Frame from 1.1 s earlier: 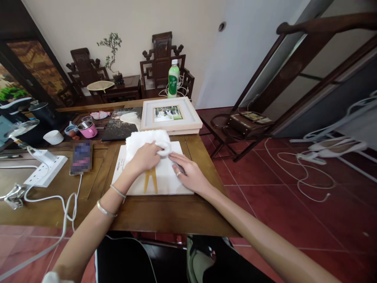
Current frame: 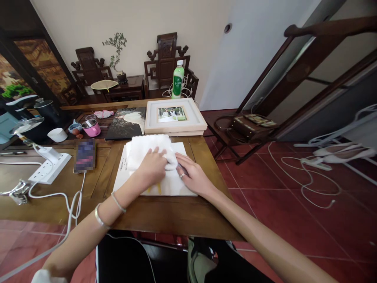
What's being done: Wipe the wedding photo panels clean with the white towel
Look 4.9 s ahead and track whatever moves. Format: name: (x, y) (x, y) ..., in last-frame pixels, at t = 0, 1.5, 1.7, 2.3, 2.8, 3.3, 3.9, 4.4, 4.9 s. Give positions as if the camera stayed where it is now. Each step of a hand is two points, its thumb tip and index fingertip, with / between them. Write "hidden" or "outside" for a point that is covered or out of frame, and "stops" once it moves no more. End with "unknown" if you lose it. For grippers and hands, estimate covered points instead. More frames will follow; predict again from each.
white towel: (150, 152) (147, 171) (133, 154) (124, 163) (120, 190) (125, 153) (130, 146) (146, 150) (153, 177)
left hand: (160, 167)/(165, 164) (150, 189)/(164, 187) (138, 170)/(152, 166) (127, 182)/(141, 181) (117, 215)/(135, 219) (130, 167)/(141, 169) (135, 157)/(143, 160) (160, 166)/(166, 162) (164, 199)/(170, 196)

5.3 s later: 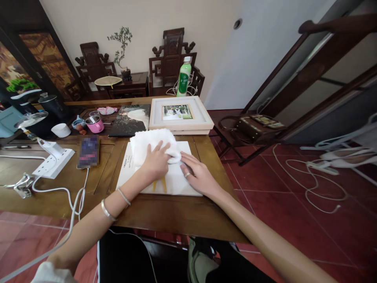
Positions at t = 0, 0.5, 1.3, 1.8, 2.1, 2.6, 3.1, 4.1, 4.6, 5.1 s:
white towel: (154, 146) (156, 183) (172, 188) (160, 174) (155, 157) (167, 144) (160, 145) (156, 178) (154, 148) (158, 188)
left hand: (163, 163)/(171, 158) (168, 208)/(173, 203) (191, 221)/(190, 210) (163, 195)/(175, 199) (159, 171)/(168, 175) (173, 154)/(180, 157) (170, 155)/(175, 156) (172, 201)/(173, 194) (164, 162)/(172, 157) (169, 211)/(172, 209)
right hand: (181, 166)/(173, 157) (182, 167)/(173, 156) (189, 155)/(180, 151) (186, 159)/(178, 153) (183, 163)/(178, 151) (181, 167)/(173, 158) (182, 167)/(173, 159) (182, 168)/(173, 157) (181, 167)/(173, 158) (184, 170)/(173, 157)

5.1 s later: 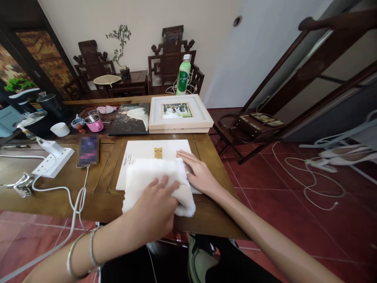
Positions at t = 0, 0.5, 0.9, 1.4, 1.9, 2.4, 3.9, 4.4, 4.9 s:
white towel: (158, 186) (155, 167) (154, 185) (151, 166) (150, 186) (149, 176) (130, 172) (135, 179) (149, 185)
left hand: (170, 209)/(172, 207) (167, 183)/(171, 179) (166, 205)/(170, 201) (161, 184)/(169, 182) (156, 205)/(166, 208) (155, 195)/(163, 195) (133, 193)/(143, 197) (136, 199)/(149, 203) (152, 202)/(162, 207)

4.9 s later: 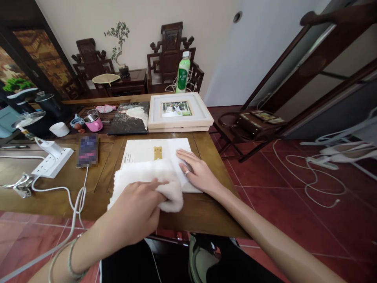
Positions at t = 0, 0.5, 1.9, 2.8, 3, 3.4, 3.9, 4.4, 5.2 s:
white towel: (147, 185) (179, 154) (146, 140) (127, 144) (126, 150) (127, 175) (148, 163) (149, 148) (154, 147)
left hand: (150, 202)/(160, 207) (181, 170)/(192, 169) (149, 151)/(158, 154) (133, 159)/(141, 158) (133, 165)/(140, 165) (131, 193)/(142, 195) (157, 180)/(170, 180) (158, 166)/(170, 163) (168, 158)/(173, 159)
right hand: (179, 165)/(172, 155) (179, 167)/(174, 158) (179, 164)/(171, 155) (179, 164)/(172, 155) (179, 164)/(172, 155) (179, 164)/(172, 155) (180, 164)/(172, 155) (186, 154)/(182, 145) (178, 164)/(170, 157)

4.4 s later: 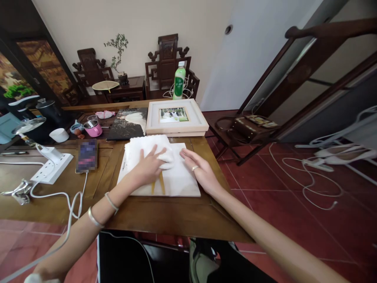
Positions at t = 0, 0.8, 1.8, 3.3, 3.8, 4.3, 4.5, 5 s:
white towel: (148, 153) (153, 152) hidden (130, 148) (126, 180) (131, 152) (127, 173) (140, 158)
left hand: (157, 170)/(168, 167) (167, 163)/(171, 163) unknown
right hand: (184, 158)/(180, 150) (176, 169)/(169, 162) (177, 169)/(170, 167) (176, 170)/(170, 161) stops

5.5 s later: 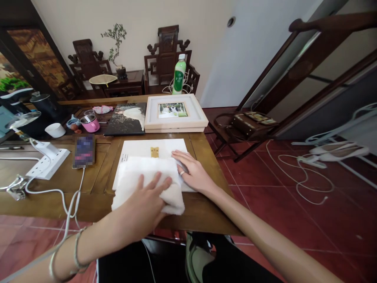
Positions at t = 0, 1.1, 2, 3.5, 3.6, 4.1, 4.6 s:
white towel: (148, 185) (151, 178) (153, 179) (157, 193) (150, 183) (168, 142) (147, 166)
left hand: (164, 208)/(168, 207) (164, 198)/(173, 196) (172, 201)/(169, 197) (176, 221)/(175, 218) (168, 205)/(171, 203) (188, 148)/(179, 155) (167, 182)/(169, 181)
right hand: (176, 166)/(168, 157) (177, 166)/(168, 157) (178, 165)/(168, 156) (183, 155)/(174, 152) (179, 159)/(172, 154) (177, 164)/(168, 160) (178, 165)/(169, 160)

